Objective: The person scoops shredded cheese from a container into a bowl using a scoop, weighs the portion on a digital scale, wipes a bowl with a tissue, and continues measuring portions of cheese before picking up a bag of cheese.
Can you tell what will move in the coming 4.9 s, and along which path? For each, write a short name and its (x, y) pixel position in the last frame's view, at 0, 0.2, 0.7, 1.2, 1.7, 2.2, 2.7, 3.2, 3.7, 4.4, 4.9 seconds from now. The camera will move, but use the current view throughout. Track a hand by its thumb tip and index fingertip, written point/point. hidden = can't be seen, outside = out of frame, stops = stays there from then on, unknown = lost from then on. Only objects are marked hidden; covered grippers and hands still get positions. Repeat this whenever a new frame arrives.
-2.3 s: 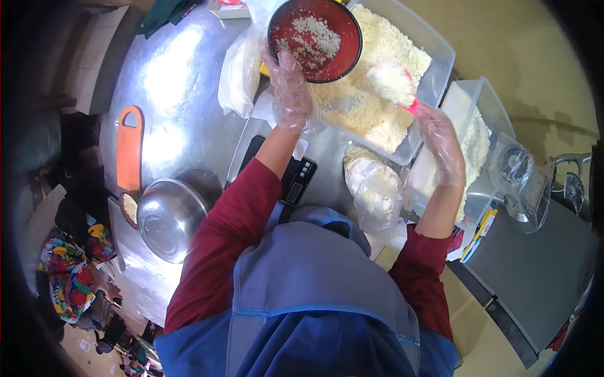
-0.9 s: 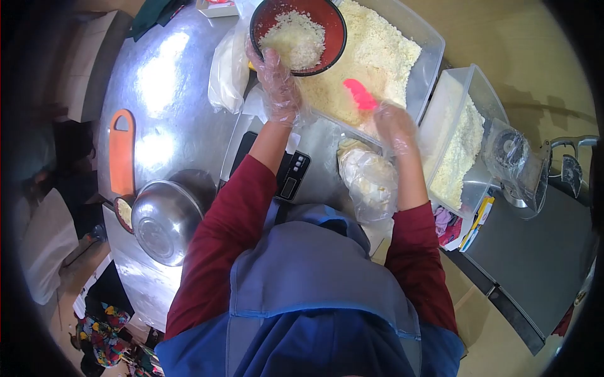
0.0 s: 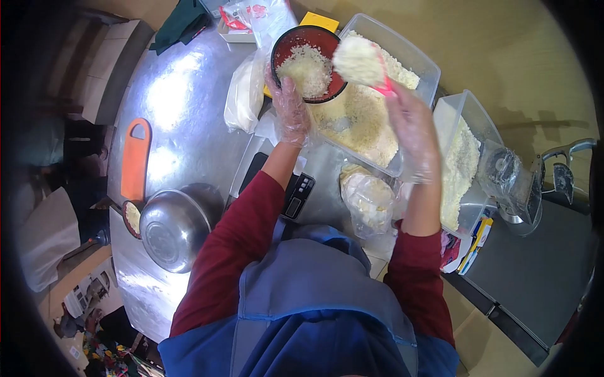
red and black bowl: (310, 64) (308, 64) (305, 64) (306, 64) (306, 64) (307, 64) (308, 65) (333, 73) (360, 116) (299, 188) (250, 184)
pink plastic scoop: (374, 74) (332, 62) (345, 107) (364, 113) (320, 64) (382, 64) (352, 77) (409, 76) (412, 112) (380, 129) (366, 90)
right hand: (385, 97)/(383, 84) (363, 94)/(360, 71) (354, 115)/(354, 109) (373, 126)/(366, 125) (354, 96)/(348, 67) (384, 79)/(389, 72) (353, 83)/(351, 90) (411, 93)/(403, 89) (428, 157)/(433, 128) (404, 166)/(403, 140) (371, 103)/(372, 103)

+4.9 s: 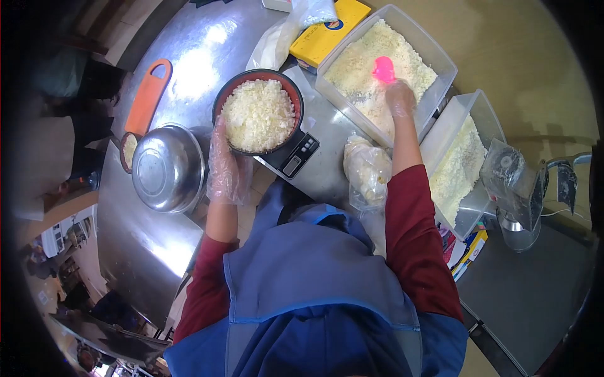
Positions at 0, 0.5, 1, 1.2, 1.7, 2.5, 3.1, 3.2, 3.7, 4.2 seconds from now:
red and black bowl: (259, 112) (311, 90) (315, 105) (294, 113) (261, 129) (267, 99) (312, 85) (316, 89) (300, 111) (285, 122)
pink plastic scoop: (385, 72) (396, 68) (359, 95) (341, 105) (426, 78) (390, 52) (409, 62) (383, 72) (357, 100) (340, 107)
left hand: (218, 118)/(235, 108) (274, 86)/(291, 85) (278, 99)/(293, 95) (255, 113)/(271, 105) (225, 137)/(240, 124) (226, 101)/(241, 99) (271, 81)/(285, 79) (275, 87)/(287, 84) (261, 121)/(270, 104) (244, 133)/(251, 114)
right hand: (388, 84)/(389, 85) (403, 89)/(400, 83) (390, 131)/(386, 100) (374, 134)/(371, 107) (430, 95)/(434, 91) (392, 58)/(392, 64) (423, 90)/(417, 86) (405, 105)/(402, 95) (390, 132)/(386, 111) (373, 132)/(367, 112)

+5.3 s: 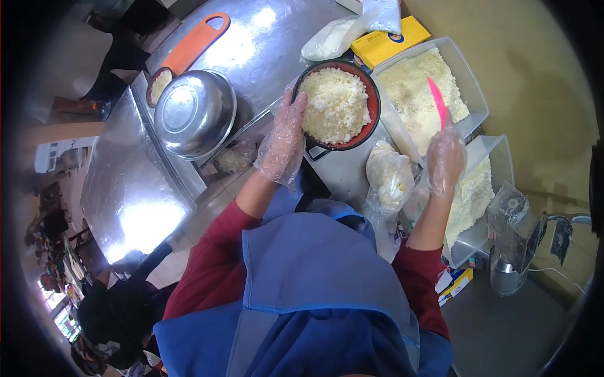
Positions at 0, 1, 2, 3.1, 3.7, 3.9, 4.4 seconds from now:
red and black bowl: (336, 105) (362, 117) (305, 115) (311, 116) stops
pink plastic scoop: (438, 101) (390, 126) (423, 122) (412, 134) (415, 127) (415, 127) (424, 104)
left hand: (305, 94)/(303, 85) (334, 106)/(330, 90) (279, 112)/(270, 107) (255, 104)/(254, 100) (259, 107)/(257, 100) (260, 107)/(259, 100) (263, 101)/(262, 95)
right hand: (443, 130)/(446, 108) (420, 163)/(421, 141) (429, 148)/(435, 129) (427, 141)/(442, 133) (416, 138)/(423, 134) (417, 141)/(420, 142) (430, 116)/(430, 121)

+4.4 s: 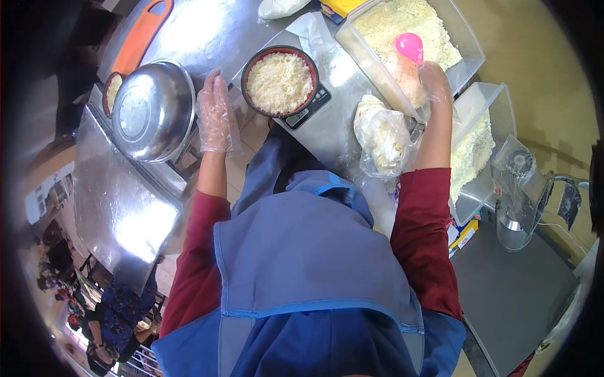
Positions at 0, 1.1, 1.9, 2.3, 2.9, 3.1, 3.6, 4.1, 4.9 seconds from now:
pink plastic scoop: (412, 50) (410, 33) (404, 37) (417, 31) (305, 75) (305, 73) (365, 54) (424, 48) (405, 39)
left hand: (219, 78)/(218, 71) (219, 70)/(220, 64) (228, 63)/(229, 59) (225, 69)/(225, 63) (219, 79)/(220, 72) (220, 79)/(221, 73) (227, 74)/(226, 68) (229, 72)/(228, 66) (224, 72)/(225, 66)
right hand: (420, 63)/(419, 68) (419, 46)/(421, 50) (409, 48)/(405, 49) (428, 54)/(419, 53) (332, 101)/(327, 76) (337, 96)/(334, 76) (387, 83)/(382, 79) (433, 75)/(432, 74) (417, 58)/(412, 61)

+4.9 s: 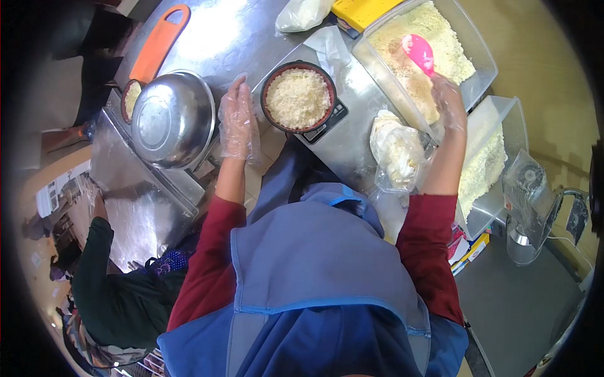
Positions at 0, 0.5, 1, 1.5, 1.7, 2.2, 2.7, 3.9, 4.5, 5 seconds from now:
red and black bowl: (298, 97) (298, 97) (298, 97) (298, 97) (298, 97) (298, 97) (298, 97) (298, 97) (299, 97) (281, 78)
pink plastic scoop: (420, 55) (338, 90) (351, 86) (353, 89) (362, 83) (402, 45) (412, 48) (345, 92) (354, 81) (420, 68)
left hand: (243, 86)/(244, 80) (249, 89)/(247, 83) (246, 94)/(246, 87) (252, 92)/(251, 85) (251, 92)/(250, 85) (248, 94)/(246, 86) (248, 91)/(246, 83) (253, 100)/(250, 91) (266, 102)/(260, 90) (264, 100)/(255, 92)
right hand: (431, 74)/(427, 77) (357, 117)/(357, 96) (376, 119)/(375, 96) (378, 122)/(377, 100) (393, 110)/(393, 92) (415, 58)/(414, 64) (426, 75)/(420, 72) (370, 117)/(368, 105) (378, 110)/(375, 98) (424, 92)/(431, 72)

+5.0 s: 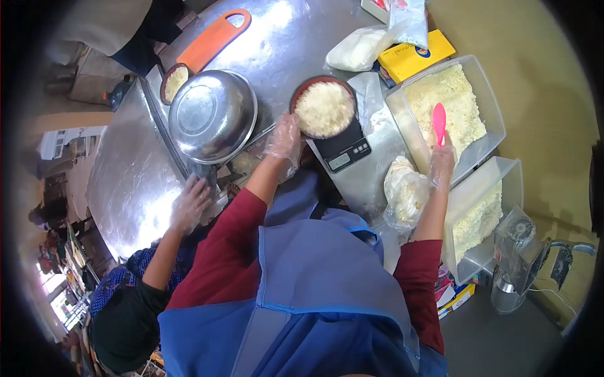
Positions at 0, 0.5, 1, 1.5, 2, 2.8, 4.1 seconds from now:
red and black bowl: (323, 107) (288, 58) (290, 52) stops
white paper tissue: (369, 97) (369, 97) (372, 99) (383, 129) (394, 132) (401, 124) hidden
clear bag with a white cheese block: (361, 48) (361, 48) (361, 48) (361, 48) (361, 48) (366, 42) (462, 239)
left hand: (303, 123)/(295, 114) (279, 70)/(282, 73) (300, 91)/(294, 89) (254, 78)/(264, 70) (200, 61)/(210, 53) (369, 32)/(365, 35) (426, 187)/(448, 177)
right hand: (439, 146)/(448, 129) (445, 140)/(454, 126) (370, 119)/(371, 119) (382, 153)/(384, 139) (371, 152)/(375, 150) (386, 142)/(388, 126) (460, 279)/(472, 217)

